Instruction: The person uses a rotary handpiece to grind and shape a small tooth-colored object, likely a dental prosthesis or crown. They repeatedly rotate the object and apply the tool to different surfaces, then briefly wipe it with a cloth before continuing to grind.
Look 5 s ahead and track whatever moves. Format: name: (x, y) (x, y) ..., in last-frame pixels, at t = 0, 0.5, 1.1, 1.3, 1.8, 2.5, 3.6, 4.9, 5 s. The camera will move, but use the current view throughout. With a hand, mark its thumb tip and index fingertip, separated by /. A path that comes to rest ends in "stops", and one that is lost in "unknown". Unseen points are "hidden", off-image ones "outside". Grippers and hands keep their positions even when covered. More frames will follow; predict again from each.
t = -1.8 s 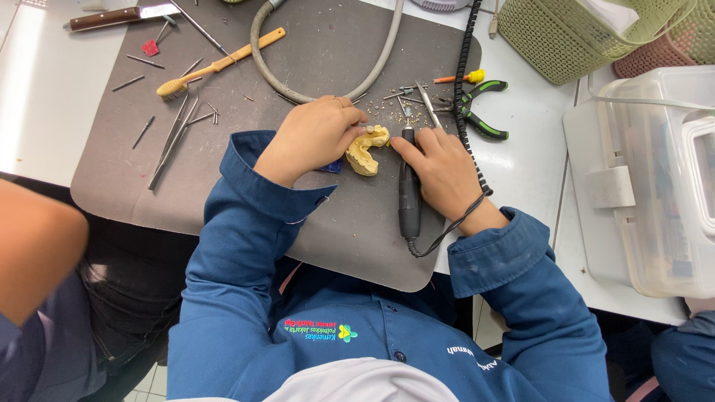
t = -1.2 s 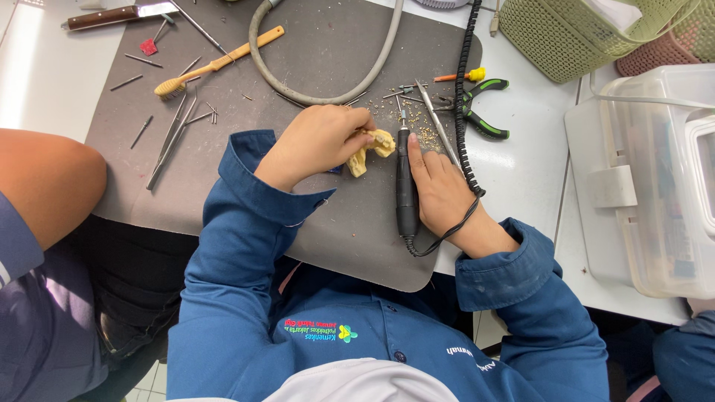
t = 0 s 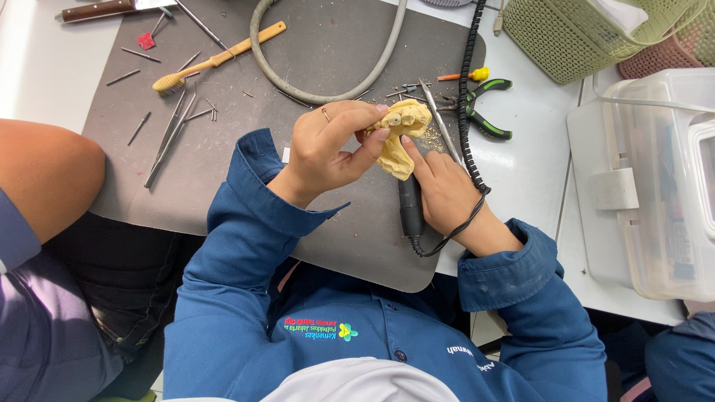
yellow dental cast: (400, 134) (393, 128) (390, 126) (389, 120) (361, 95) (362, 118) (340, 77) (356, 91) (350, 77)
small tooth-colored crown: (400, 121) (379, 101) (377, 98) (375, 93) (349, 74) hidden (342, 88) hidden hidden
left hand: (386, 126)/(382, 109) (370, 112)/(365, 120) (368, 110)/(364, 116) (367, 104)/(365, 104) (340, 79)/(366, 82) (339, 97)/(363, 92) (343, 95)/(330, 52) (360, 107)/(343, 72) (358, 96)/(339, 58)
right hand: (426, 181)/(407, 135) (428, 181)/(411, 160) (425, 180)/(411, 159) (425, 185)/(413, 137) (439, 225)/(413, 183) (496, 175)/(495, 175) (351, 98)/(360, 95) (362, 100)/(365, 100) (363, 91)/(370, 94)

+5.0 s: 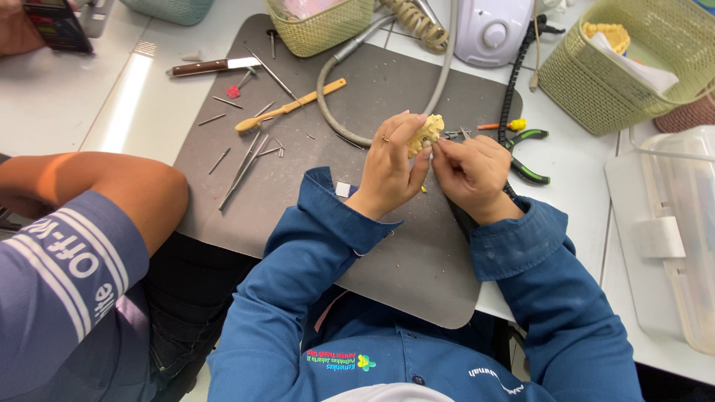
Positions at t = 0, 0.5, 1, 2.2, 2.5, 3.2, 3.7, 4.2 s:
yellow dental cast: (426, 133) (433, 131) (455, 156) (551, 338) (539, 234) (399, 178) (388, 188) (388, 188)
small tooth-colored crown: hidden hidden hidden (555, 337) (486, 244) (423, 160) (421, 171) (414, 169)
blue articulating paper strip: (350, 191) (350, 191) (350, 191) (350, 191) (350, 191) (350, 191) (350, 191) (360, 208)
left hand: (429, 147)/(421, 119) (439, 146)/(427, 116) (452, 148)/(455, 114) (522, 324)/(528, 277) (520, 225)/(524, 185) (395, 152)/(388, 153) (398, 165)/(397, 162) (348, 210)/(345, 197)
right hand: (434, 143)/(441, 146) (445, 141)/(452, 143) (471, 159)/(500, 115) (539, 318)/(583, 326) (544, 233)/(564, 240) (424, 168)/(428, 159) (422, 180)/(425, 168) (418, 176)/(419, 165)

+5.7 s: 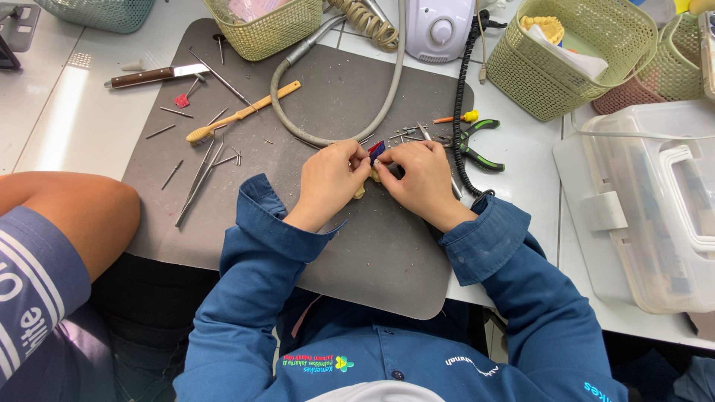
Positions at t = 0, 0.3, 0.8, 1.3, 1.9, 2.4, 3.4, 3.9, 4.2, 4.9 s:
blue articulating paper strip: (375, 151) (375, 151) (368, 163) (357, 176) (362, 178) (361, 159) (342, 151) (320, 134) (314, 126) (314, 126)
left hand: (367, 161)/(363, 160) (368, 163)/(362, 161) (359, 174)/(357, 165) (345, 184)/(340, 181) (350, 188)/(339, 188) (354, 171)/(347, 174) (346, 160)/(340, 162) (344, 157)/(344, 138) (349, 155)/(355, 139) (372, 176)/(361, 156)
right hand: (377, 167)/(383, 163) (378, 166)/(383, 163) (365, 178)/(376, 179) (350, 188)/(358, 187) (354, 190)/(358, 184) (370, 175)/(369, 165) (365, 174)/(370, 171) (365, 166)/(368, 160) (370, 164)/(367, 154) (375, 173)/(371, 161)

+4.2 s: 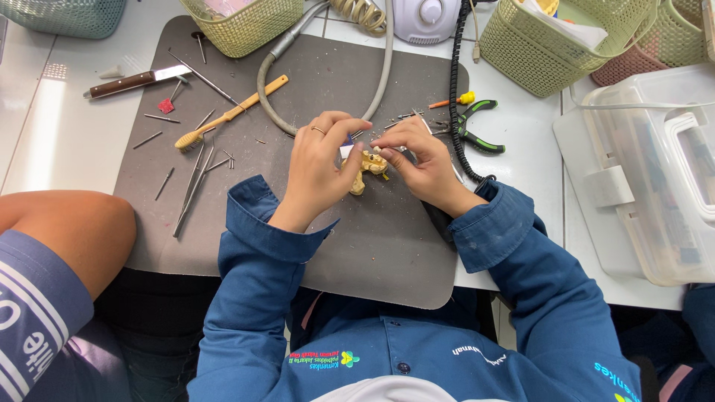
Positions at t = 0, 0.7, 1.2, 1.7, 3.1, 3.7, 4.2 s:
small tooth-colored crown: (375, 148) (382, 157) (387, 147) (382, 147) (377, 104) (401, 117) (404, 155)
black rotary handpiece: (439, 221) (439, 221) (439, 221) (439, 221) (453, 183) (500, 160) (477, 208)
left hand: (358, 148)/(364, 131) (384, 168)/(373, 149) (383, 161)/(383, 148) (376, 156)/(377, 145) (373, 109)/(376, 97) (397, 125)/(400, 113) (397, 159)/(400, 151)
right hand: (381, 155)/(376, 145) (385, 164)/(381, 152) (384, 153)/(395, 145) (381, 152)/(389, 147) (456, 163)/(432, 158) (465, 144)/(479, 112) (449, 181)/(445, 151)

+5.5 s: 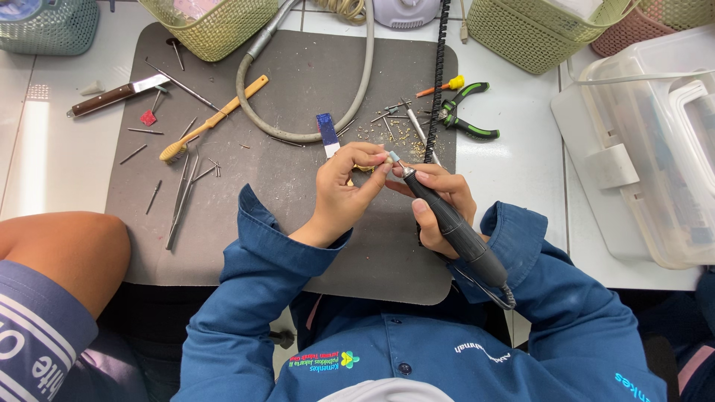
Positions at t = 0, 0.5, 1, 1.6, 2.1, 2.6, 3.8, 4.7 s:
black rotary handpiece: (454, 226) (455, 227) (456, 227) (453, 228) (452, 233) (450, 240) stops

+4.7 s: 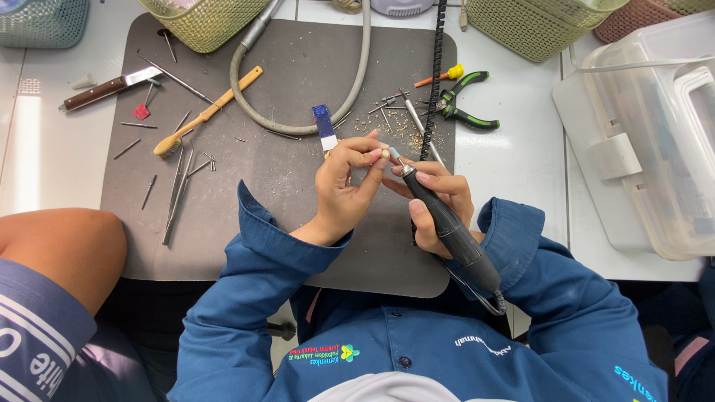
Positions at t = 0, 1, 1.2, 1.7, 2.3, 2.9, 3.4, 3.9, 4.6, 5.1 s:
left hand: (384, 159)/(374, 158) (387, 160)/(383, 157) (388, 161)/(386, 158) (389, 160)/(387, 156) (390, 161)/(388, 156) (390, 161)/(381, 163) stops

